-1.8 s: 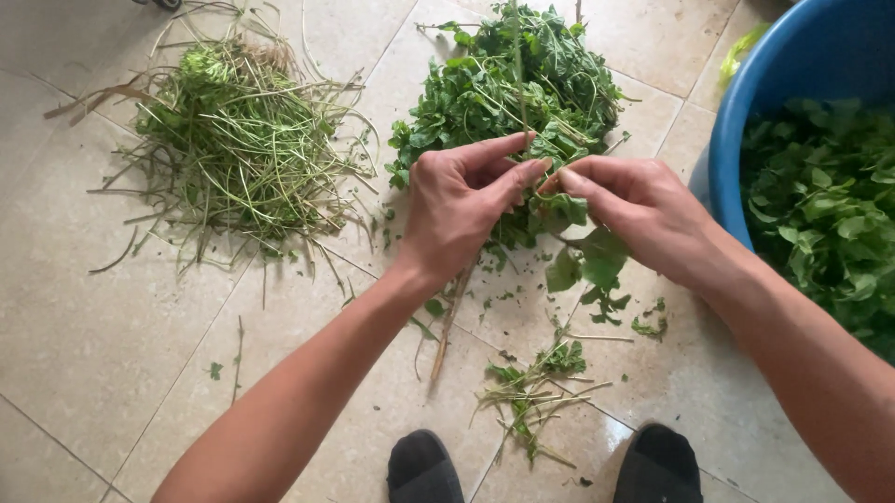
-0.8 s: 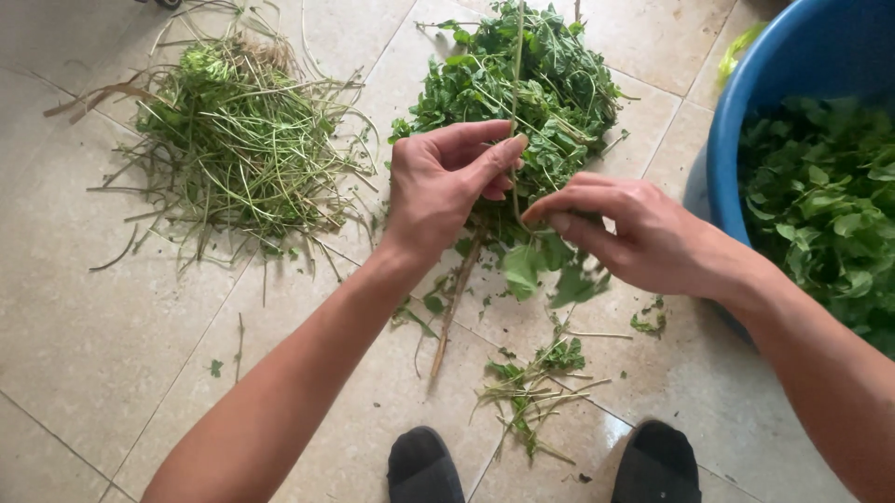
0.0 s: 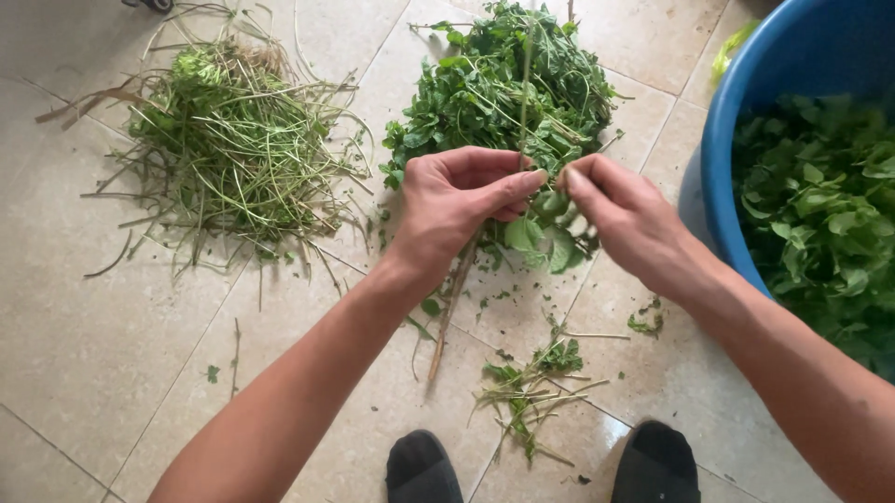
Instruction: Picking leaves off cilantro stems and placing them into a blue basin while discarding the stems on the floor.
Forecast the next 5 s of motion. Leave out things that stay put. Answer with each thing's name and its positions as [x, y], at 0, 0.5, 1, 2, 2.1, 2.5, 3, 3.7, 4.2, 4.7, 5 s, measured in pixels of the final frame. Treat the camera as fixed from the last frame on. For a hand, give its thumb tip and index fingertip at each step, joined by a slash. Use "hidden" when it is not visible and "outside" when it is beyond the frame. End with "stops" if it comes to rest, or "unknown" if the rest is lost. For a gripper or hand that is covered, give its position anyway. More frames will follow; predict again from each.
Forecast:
leafy herb sprig with green stem: [529, 189] [497, 158] [483, 151] [527, 407] [530, 395] hidden hidden hidden hidden hidden hidden
small thin herb sprig: hidden hidden hidden [556, 134] [544, 142] [509, 147] [517, 195] [500, 207] [499, 208] [508, 201] [511, 202]
handful of plucked leaves: hidden hidden hidden hidden hidden hidden hidden [610, 181] [553, 224] [569, 214] [565, 221]
left hand: [538, 184]/[523, 158] [528, 163]/[503, 168] [515, 152]/[494, 160] [514, 436]/[520, 418] [509, 402]/[517, 373] [490, 163]/[485, 168] [515, 208]/[515, 194] [497, 212]/[502, 203] [501, 181]/[494, 176] [510, 204]/[505, 184] [510, 205]/[507, 183]
right hand: [566, 183]/[555, 193] [528, 205]/[522, 210] [567, 163]/[553, 190] [575, 144]/[570, 150] [560, 157]/[558, 146] [539, 191]/[547, 191] [533, 172]/[530, 153] [603, 143]/[583, 165] [519, 229]/[513, 227] [536, 207]/[519, 200] [524, 222]/[517, 230]

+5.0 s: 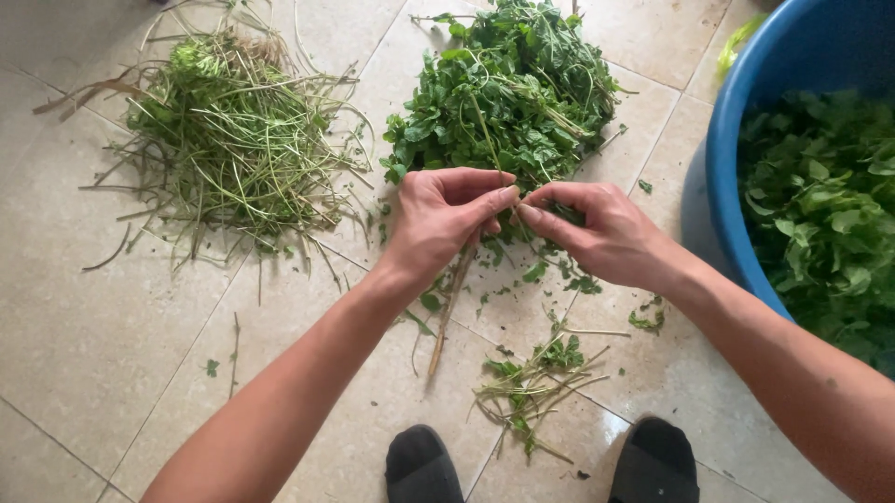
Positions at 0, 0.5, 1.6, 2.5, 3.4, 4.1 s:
small thin herb sprig: [512, 196] [491, 171] [553, 307] hidden hidden hidden
herb sprig with long brown stem: hidden hidden hidden [545, 158] [515, 118] [411, 131]
handful of plucked leaves: [566, 215] [572, 223] [609, 202] [621, 211] [587, 136] [600, 114]
left hand: [511, 199]/[508, 177] [504, 182]/[490, 168] [544, 329]/[548, 316] [531, 159]/[538, 153] [512, 77]/[512, 66] [374, 54]/[365, 41]
right hand: [525, 216]/[518, 224] [535, 222]/[529, 243] [608, 156]/[593, 165] [600, 166]/[590, 179] [542, 128]/[528, 114] [547, 98]/[530, 86]

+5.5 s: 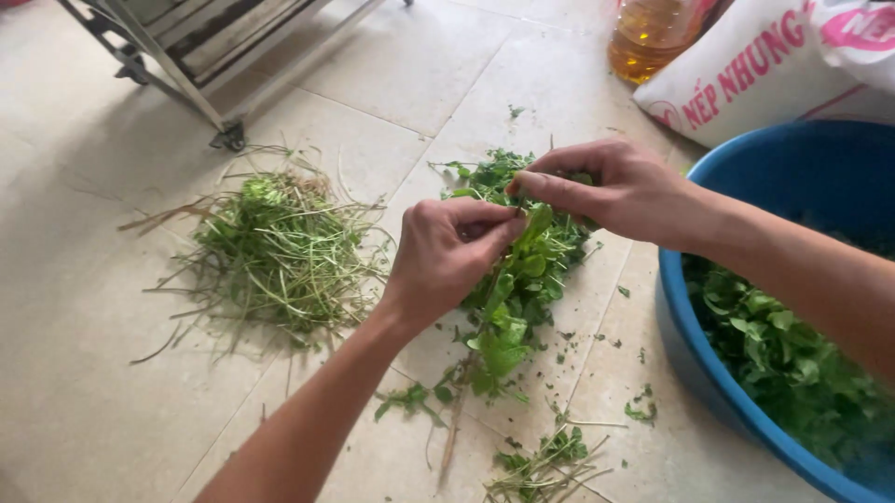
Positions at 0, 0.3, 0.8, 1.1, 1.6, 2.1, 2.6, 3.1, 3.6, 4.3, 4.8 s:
herb sprig with long brown stem: [510, 279] [516, 290] [447, 287] [468, 241] [468, 246] [463, 242] [430, 235] [442, 243] [458, 197] [463, 199] [458, 191]
handful of plucked leaves: [576, 182] [585, 195] [618, 202] [549, 211] [494, 216] [499, 224] [532, 199] [505, 258] [511, 220] stops
left hand: [521, 231]/[525, 213] [526, 234]/[536, 225] [459, 212]/[468, 223] [453, 183]/[451, 185] [459, 184]/[452, 174] [432, 177]/[429, 173] [404, 169]/[404, 166] [405, 165]/[409, 171] [460, 187]/[446, 173] [458, 186]/[456, 165] [457, 177]/[453, 156]
right hand: [529, 186]/[520, 194] [544, 203]/[531, 213] [579, 193]/[585, 217] [507, 220]/[478, 204] [451, 235]/[447, 204] [463, 227]/[458, 239] [515, 164]/[508, 189] [466, 274]/[458, 272] [477, 226]/[465, 233] [467, 230]/[456, 240] [499, 231]/[464, 218]

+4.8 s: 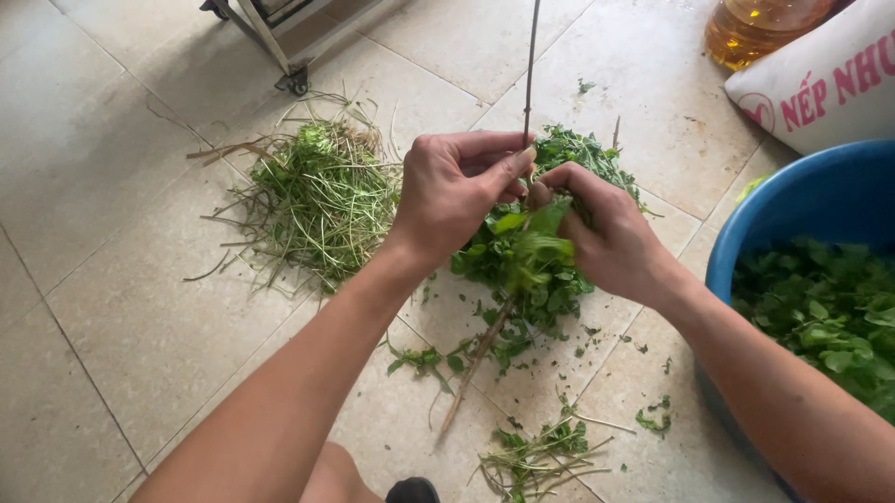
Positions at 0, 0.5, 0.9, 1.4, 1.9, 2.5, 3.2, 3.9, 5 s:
herb sprig with long brown stem: [529, 168] [490, 170] [496, 169] [483, 159] [479, 148] [496, 138] [512, 152] [505, 146] [479, 136]
handful of plucked leaves: [573, 210] [619, 167] [591, 205] [573, 198] [580, 219] [628, 179] [587, 204] [597, 217] [591, 194]
left hand: [529, 151]/[530, 131] [487, 152]/[490, 131] [494, 157]/[504, 140] [481, 154]/[480, 150] [478, 138]/[474, 134] [499, 145]/[501, 138] [519, 159]/[517, 150] [515, 160]/[505, 142] [507, 148]/[497, 143]
right hand: [562, 215]/[529, 196] [606, 147]/[591, 156] [578, 162]/[567, 178] [522, 208]/[530, 188] [544, 224]/[534, 211] [590, 169]/[606, 178] [555, 195]/[550, 190] [556, 215]/[539, 216] [548, 193]/[530, 160]

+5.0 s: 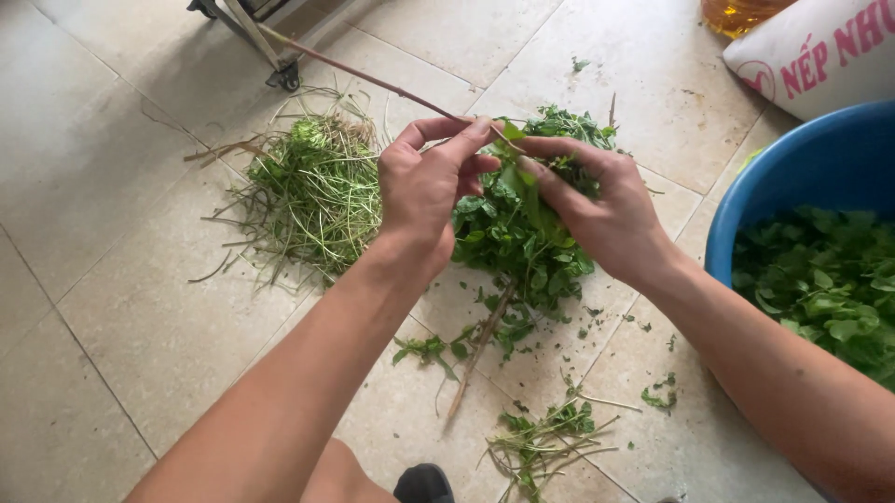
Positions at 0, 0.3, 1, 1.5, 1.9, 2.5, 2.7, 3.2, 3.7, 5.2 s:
herb sprig with long brown stem: [454, 120] [458, 121] [501, 125] outside stops
leafy herb sprig with curved stem: hidden hidden hidden hidden [539, 221] [537, 212] [524, 222] [522, 233] [529, 220] [515, 265]
handful of plucked leaves: [573, 173] [576, 167] [599, 187] [855, 280] hidden hidden hidden hidden hidden hidden
left hand: [485, 131]/[476, 126] [492, 124]/[474, 131] [532, 150]/[519, 140] [475, 419]/[498, 382] [493, 280]/[478, 300] [505, 216]/[514, 207] [521, 193]/[515, 172] [523, 178]/[522, 164] [517, 184]/[512, 168] [506, 206]/[509, 201]
right hand: [529, 175]/[510, 142] [533, 158]/[518, 146] [568, 181]/[551, 176] [854, 260]/[863, 261] [545, 244]/[545, 246] [539, 214]/[533, 215] [525, 235]/[518, 233] [517, 216]/[510, 215] [537, 195]/[526, 226] [545, 183]/[556, 198]

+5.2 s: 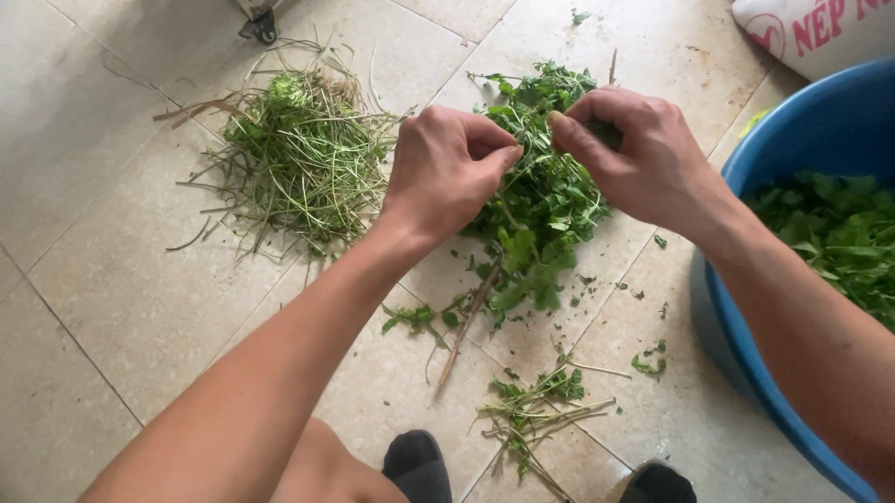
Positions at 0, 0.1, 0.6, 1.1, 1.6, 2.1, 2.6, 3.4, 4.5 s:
leafy herb sprig with curved stem: [520, 217] [514, 216] [507, 202] [518, 186] [527, 167] [526, 143] [525, 138] [514, 130] [530, 409]
left hand: [513, 153]/[516, 148] [497, 149]/[503, 145] [494, 132]/[494, 140] [521, 120]/[515, 117] [531, 141]/[522, 120] [530, 132]/[515, 125] [519, 115]/[513, 101] [508, 117]/[509, 102] [510, 356]/[536, 339]
right hand: [556, 128]/[566, 146] [580, 118]/[574, 147] [507, 226]/[504, 200] [537, 199]/[530, 212] [543, 172]/[531, 186] [519, 178]/[528, 173] [558, 151]/[538, 150] [587, 121]/[568, 147] [598, 145]/[593, 157]

